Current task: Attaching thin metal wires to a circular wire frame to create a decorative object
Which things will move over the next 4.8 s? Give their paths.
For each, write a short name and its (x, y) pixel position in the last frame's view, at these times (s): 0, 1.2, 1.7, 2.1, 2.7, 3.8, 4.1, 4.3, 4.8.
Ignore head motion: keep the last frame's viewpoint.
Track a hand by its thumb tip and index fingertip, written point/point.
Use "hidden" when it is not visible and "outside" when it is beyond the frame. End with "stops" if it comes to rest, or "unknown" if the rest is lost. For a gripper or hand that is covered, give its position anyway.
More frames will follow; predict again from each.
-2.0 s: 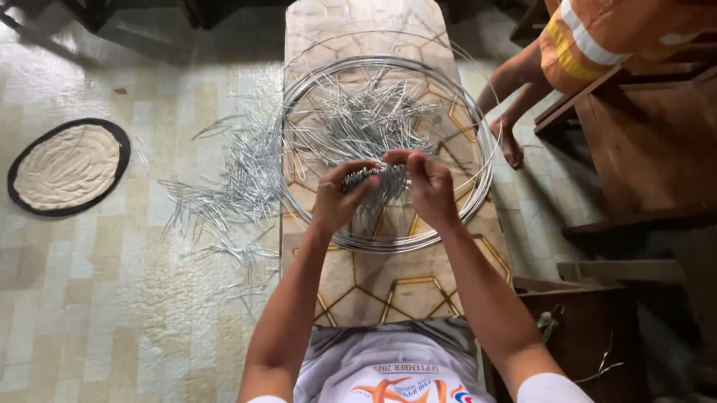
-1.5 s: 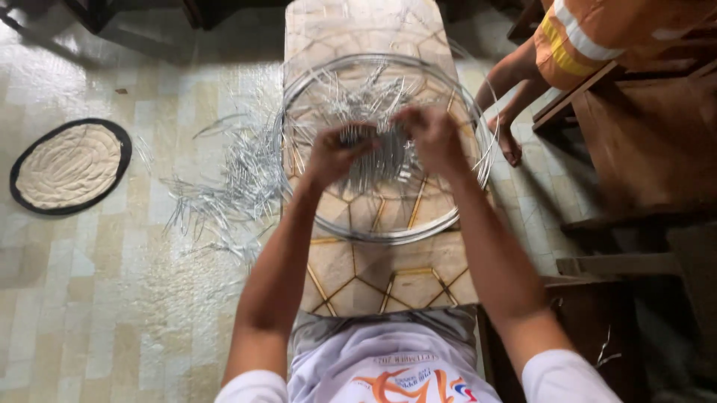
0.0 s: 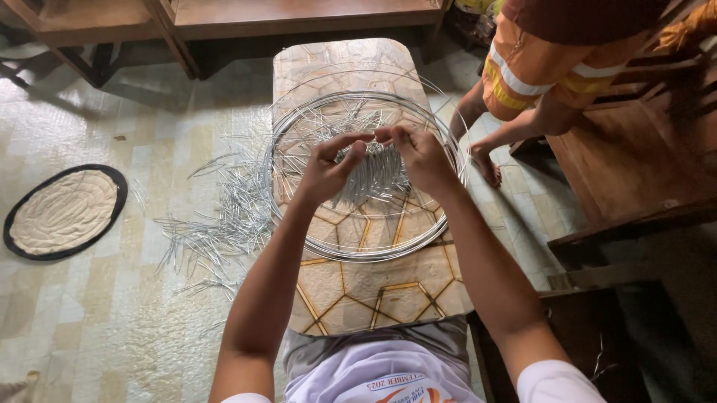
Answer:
wire rod strung with a bunch of bent wires: (373, 171) (377, 194) (383, 200) (372, 199) (383, 207) (415, 226) (376, 228) (373, 219) (347, 204)
left hand: (367, 146)/(376, 137) (379, 187)/(383, 176) (378, 187)/(396, 183) (342, 184)/(367, 169) (372, 194)/(393, 190) (414, 238)/(431, 215) (377, 216)/(389, 207) (369, 203)/(385, 197) (348, 199)/(366, 177)
right hand: (396, 124)/(374, 135) (393, 159)/(380, 159) (396, 161)/(380, 160) (403, 170)/(387, 173) (399, 181)/(389, 164) (435, 176)/(403, 168) (401, 165)/(373, 157) (389, 166)/(361, 164) (405, 178)/(404, 169)

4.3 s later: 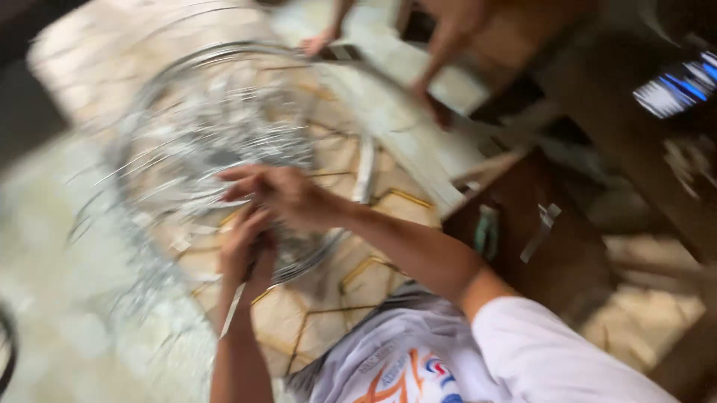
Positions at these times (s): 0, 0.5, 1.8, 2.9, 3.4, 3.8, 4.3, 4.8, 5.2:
wire rod strung with a bunch of bent wires: (278, 242) (232, 256) (241, 258) (232, 248) (236, 237) (234, 238) (230, 231) (235, 236) (237, 238)
short bent silver wire piece: hidden hidden hidden hidden (270, 128) (247, 104) (286, 114) (319, 113) (281, 119)
left hand: (261, 228)/(278, 208) (231, 247)/(235, 212) (247, 247)/(250, 214) (235, 247)/(243, 211) (241, 238)/(244, 200) (241, 243)/(245, 202) (238, 236)/(241, 197) (238, 224)/(239, 193) (236, 225)/(238, 196)
right hand: (255, 183)/(224, 189) (292, 161)/(285, 148) (290, 184)/(285, 175) (264, 144)/(263, 134) (252, 126)/(251, 120) (241, 94)/(229, 79) (269, 86)/(273, 78) (308, 113)/(301, 128) (293, 125)/(283, 130)

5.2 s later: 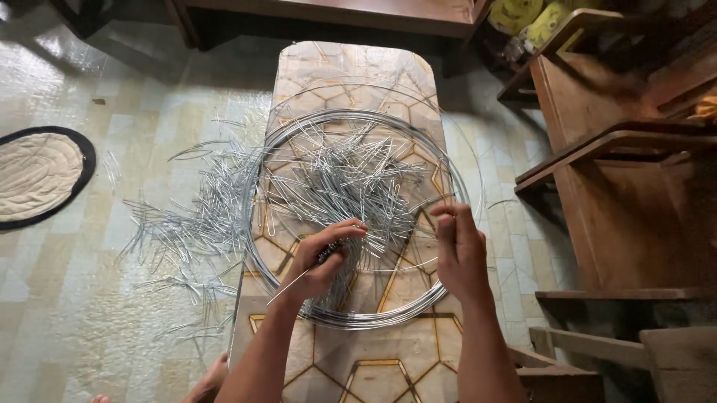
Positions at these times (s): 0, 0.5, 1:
short bent silver wire piece: (439, 208) (408, 232) (388, 239)
right hand: (446, 219)/(432, 216) (420, 219)/(404, 235) (395, 235)/(401, 265)

